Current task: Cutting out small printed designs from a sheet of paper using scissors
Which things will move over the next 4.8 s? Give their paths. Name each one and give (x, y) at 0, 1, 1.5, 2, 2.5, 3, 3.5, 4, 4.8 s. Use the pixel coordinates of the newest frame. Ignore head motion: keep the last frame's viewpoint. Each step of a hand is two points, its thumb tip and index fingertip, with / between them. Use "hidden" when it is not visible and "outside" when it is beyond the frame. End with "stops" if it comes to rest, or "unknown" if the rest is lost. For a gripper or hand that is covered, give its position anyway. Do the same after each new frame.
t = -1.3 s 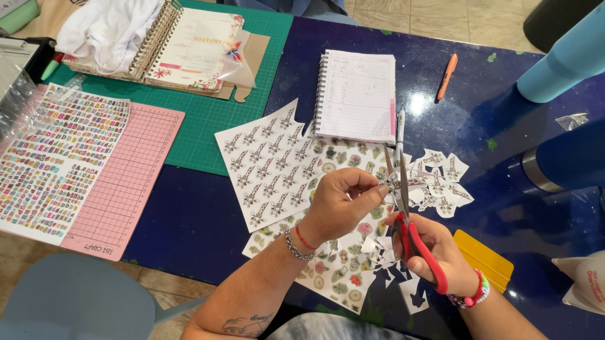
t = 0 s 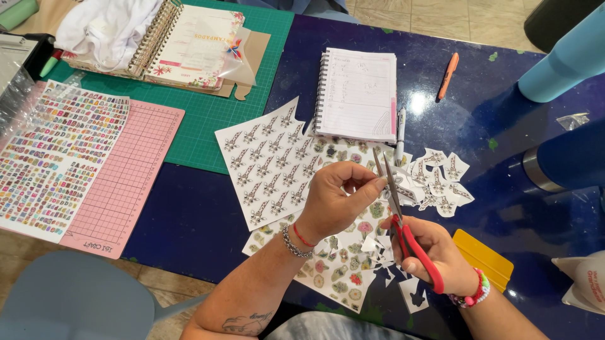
small printed paper cutout: (393, 183) (398, 186) (405, 199) (407, 203) (408, 202) (408, 201) (407, 199) stops
left hand: (382, 182)/(376, 187) (388, 192)/(389, 180) (396, 201)/(391, 196) (400, 208)/(392, 204) (400, 209)/(389, 208) (401, 209)/(388, 208) (403, 206)/(391, 209) (400, 207)/(385, 208) (397, 206)/(385, 205)
right hand: (407, 263)/(381, 228) (421, 263)/(378, 218) (421, 267)/(380, 241) (426, 272)/(383, 242) (427, 273)/(380, 244) (417, 266)/(386, 235) (415, 265)/(389, 236) (413, 264)/(386, 235) (416, 264)/(386, 224)

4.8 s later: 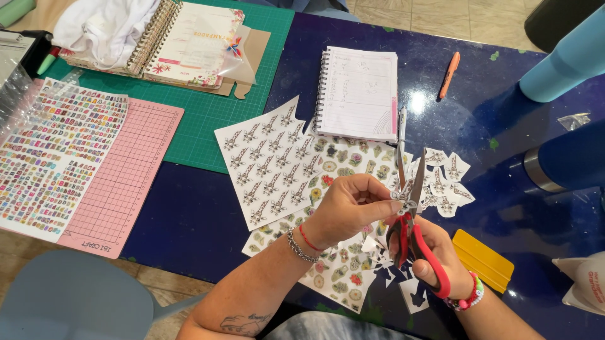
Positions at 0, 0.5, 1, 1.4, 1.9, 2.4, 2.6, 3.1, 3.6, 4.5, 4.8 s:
small printed paper cutout: (406, 199) (403, 199) (403, 200) (403, 199) (406, 199) (407, 199) (407, 199) (407, 199) (405, 198) (414, 209) (414, 209)
left hand: (398, 206)/(387, 205) (396, 199)/(394, 199) (397, 200)/(390, 203) (399, 200)/(391, 203) (400, 200)/(392, 202) (399, 200)/(392, 203) (400, 202)/(392, 204) (400, 200)/(391, 203) (396, 196)/(392, 197) (409, 214)/(414, 191) (407, 212)/(412, 191)
right hand: (418, 264)/(387, 224) (414, 267)/(384, 225) (417, 265)/(384, 224) (415, 263)/(384, 225) (412, 262)/(385, 224) (408, 260)/(385, 224) (407, 259)/(385, 224) (407, 257)/(385, 225) (407, 255)/(386, 224) (413, 252)/(404, 239) (415, 252)/(398, 230)

